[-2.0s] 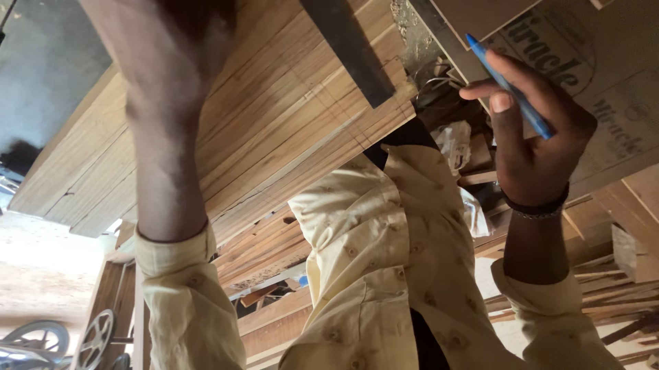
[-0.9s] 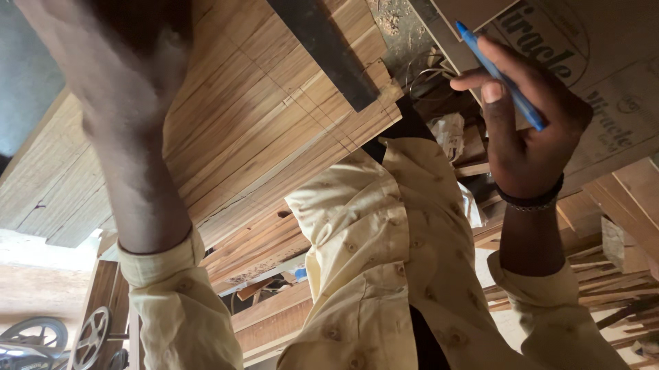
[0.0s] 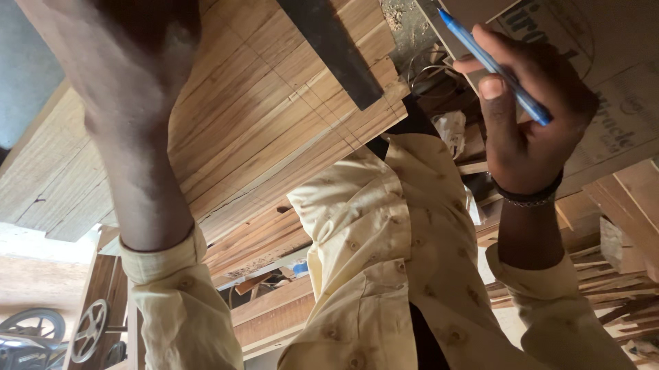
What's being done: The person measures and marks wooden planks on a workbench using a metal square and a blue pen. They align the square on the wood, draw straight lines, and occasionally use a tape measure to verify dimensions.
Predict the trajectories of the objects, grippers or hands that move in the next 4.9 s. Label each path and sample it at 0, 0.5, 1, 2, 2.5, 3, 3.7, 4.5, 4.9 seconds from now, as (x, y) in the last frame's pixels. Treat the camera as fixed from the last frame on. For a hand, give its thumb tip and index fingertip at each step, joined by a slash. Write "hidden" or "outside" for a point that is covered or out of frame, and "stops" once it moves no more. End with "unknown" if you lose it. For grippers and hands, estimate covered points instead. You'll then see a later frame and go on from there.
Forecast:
metal try square: (327, 46) (332, 45) (328, 47) (288, 9) (308, 24) (319, 44) (283, 8) (214, 74) (162, 105)
blue pen: (493, 67) (486, 62) (383, 52) (284, 59) (325, 91) (348, 128) (231, 43) (393, 143) (406, 142)
left hand: (137, 13)/outside (139, 14)/outside (153, 17)/outside (157, 14)/outside (154, 12)/outside (152, 9)/outside (157, 6)/outside (112, 55)/(94, 40) (83, 102)/(67, 75)
right hand: (487, 80)/(486, 42) (483, 75)/(478, 35) (374, 55)/(363, 2) (271, 47)/outside (324, 96)/(312, 39) (352, 142)/(339, 92) (220, 35)/outside (386, 145)/(386, 121) (396, 142)/(399, 112)

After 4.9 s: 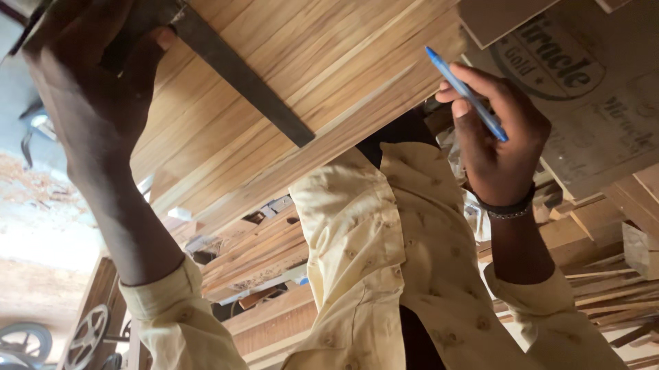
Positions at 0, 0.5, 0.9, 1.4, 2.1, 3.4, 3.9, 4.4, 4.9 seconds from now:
metal try square: (221, 60) (202, 66) (211, 70) (277, 57) (276, 32) (265, 35) (253, 44) (252, 44) (226, 45)
blue pen: (466, 94) (463, 111) (463, 121) (429, 108) (439, 84) (342, 113) (314, 62) (283, 75) (376, 119)
left hand: (147, 51)/(141, 17) (125, 36)/(126, 10) (127, 34)/(133, 19) (152, 13)/(148, 22) outside (144, 8)/outside (144, 18)/(137, 6) (145, 24)/(138, 10) (132, 25)/(122, 4)
right hand: (456, 94)/(461, 65) (454, 114)/(457, 79) (456, 129)/(461, 98) (427, 114)/(430, 84) (441, 110)/(450, 60) (348, 130)/(338, 96) (283, 58)/(298, 47) (274, 90)/(256, 49) (367, 121)/(364, 99)

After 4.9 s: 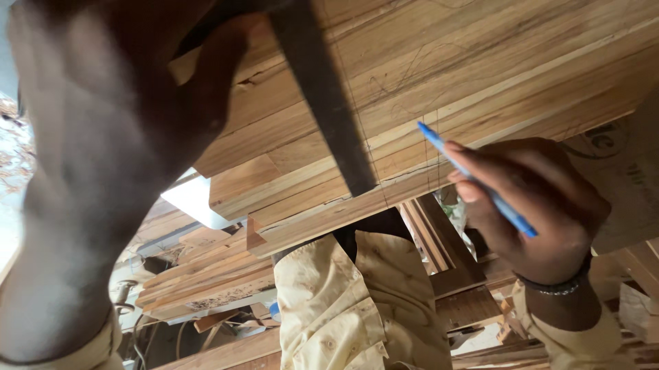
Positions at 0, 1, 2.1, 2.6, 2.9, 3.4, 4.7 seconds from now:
metal try square: (317, 82) (373, 47) (381, 50) (374, 43) (366, 45) (350, 47) hidden
blue pen: (477, 179) (519, 145) (521, 128) (485, 62) (483, 154) hidden (513, 197)
left hand: (203, 48)/(201, 24) outside (243, 4)/outside (242, 7)/outside outside (245, 5)/outside unknown
right hand: (465, 179)/(462, 154) (510, 146)/(510, 119) (511, 136)/(508, 98) (487, 112)/(473, 75) (467, 161)/(458, 133) outside (509, 196)/(488, 173)

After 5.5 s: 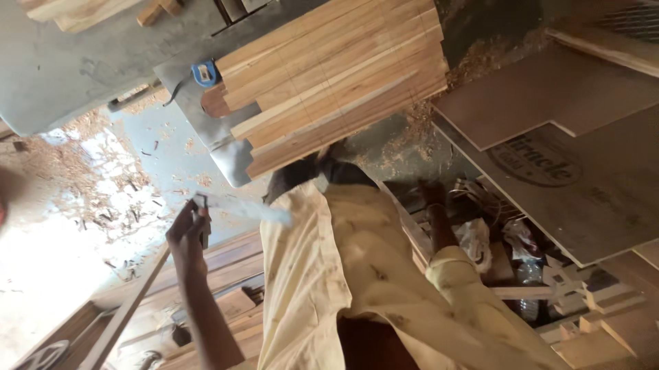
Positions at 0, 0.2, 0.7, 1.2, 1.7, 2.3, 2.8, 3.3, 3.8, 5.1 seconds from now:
metal try square: (232, 208) (218, 223) (275, 247) (454, 231) outside (328, 66) (272, 99) (253, 49) (266, 69) (229, 11)
blue pen: (431, 127) (443, 142) (467, 172) (481, 121) (495, 69) hidden hidden hidden hidden hidden
left hand: (204, 210)/(197, 198) (194, 205)/(210, 196) (245, 196)/(266, 177) (293, 183)/(311, 157) (346, 173)/(360, 161) (247, 167)/(257, 165) (254, 176)/(249, 175) (278, 137)/(263, 141) (286, 149)/(268, 155) (238, 187)/(244, 184)
right hand: (420, 169)/(417, 178) (412, 180)/(402, 184) (457, 166)/(450, 168) (476, 155)/(488, 153) (480, 69)/(476, 68) (458, 128)/(459, 123) (424, 137)/(425, 127) (462, 130)/(462, 128) (458, 117)/(461, 113) (450, 53)/(446, 53)

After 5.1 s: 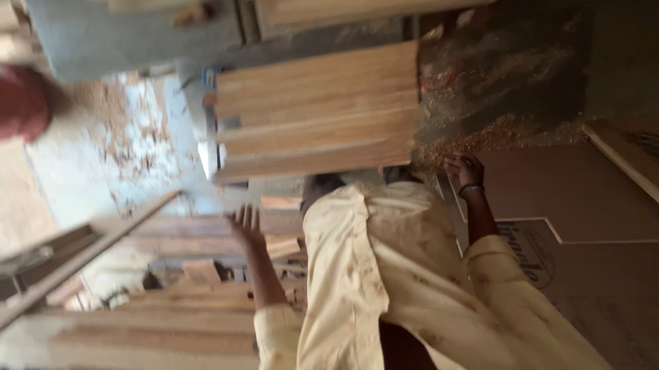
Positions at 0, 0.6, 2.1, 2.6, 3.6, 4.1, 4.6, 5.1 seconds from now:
metal try square: (214, 159) (214, 159) (214, 159) (214, 159) (395, 116) (449, 95) stops
blue pen: hidden (463, 22) (466, 136) (472, 134) (479, 139) (474, 143) (478, 142) (471, 129)
wide wooden plank with a knot: (317, 60) (317, 60) (345, 111) (349, 116) (332, 104) stops
left hand: (220, 212)/(229, 207) (218, 72)/(208, 68) (250, 144)/(239, 132) (233, 170)/(238, 177) (334, 162)/(361, 147) (378, 120)/(392, 109) (378, 117)/(392, 110) (374, 114)/(394, 109)
right hand: (457, 151)/(454, 150) (451, 9)/(456, 4) (452, 115)/(457, 109) (465, 118)/(468, 113) (481, 117)/(475, 110) (474, 121)/(470, 116) (485, 135)/(476, 115) (469, 124)/(471, 108)

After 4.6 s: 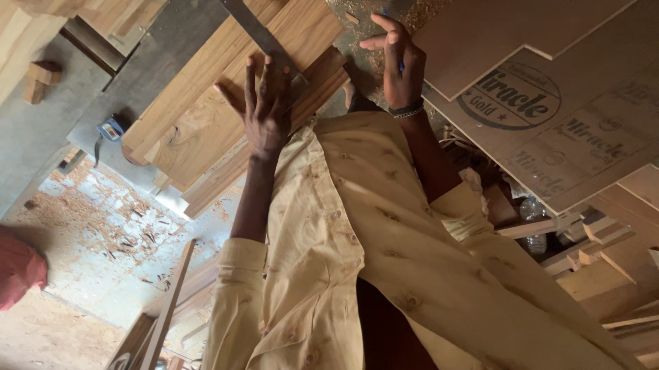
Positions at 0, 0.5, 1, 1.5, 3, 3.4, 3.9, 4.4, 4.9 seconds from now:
metal try square: (264, 39) (260, 44) (249, 42) (236, 36) outside outside outside outside outside
blue pen: (396, 46) (379, 36) (307, 44) (314, 66) (389, 49) (396, 48) (393, 44) (363, 9) outside
left hand: (282, 84)/(291, 67) (275, 84)/(291, 65) (278, 83)/(288, 66) (282, 84)/(291, 64) (317, 48)/(321, 25) (321, 51)/(318, 27) (321, 50)/(319, 26) (320, 49)/(317, 21) (321, 56)/(316, 19)
right hand: (396, 34)/(377, 14) (371, 33)/(365, 10) (297, 40)/(288, 27) (300, 64)/(292, 52) (383, 47)/(378, 34) (386, 44)/(383, 33) (386, 42)/(382, 29) (353, 6)/outside outside

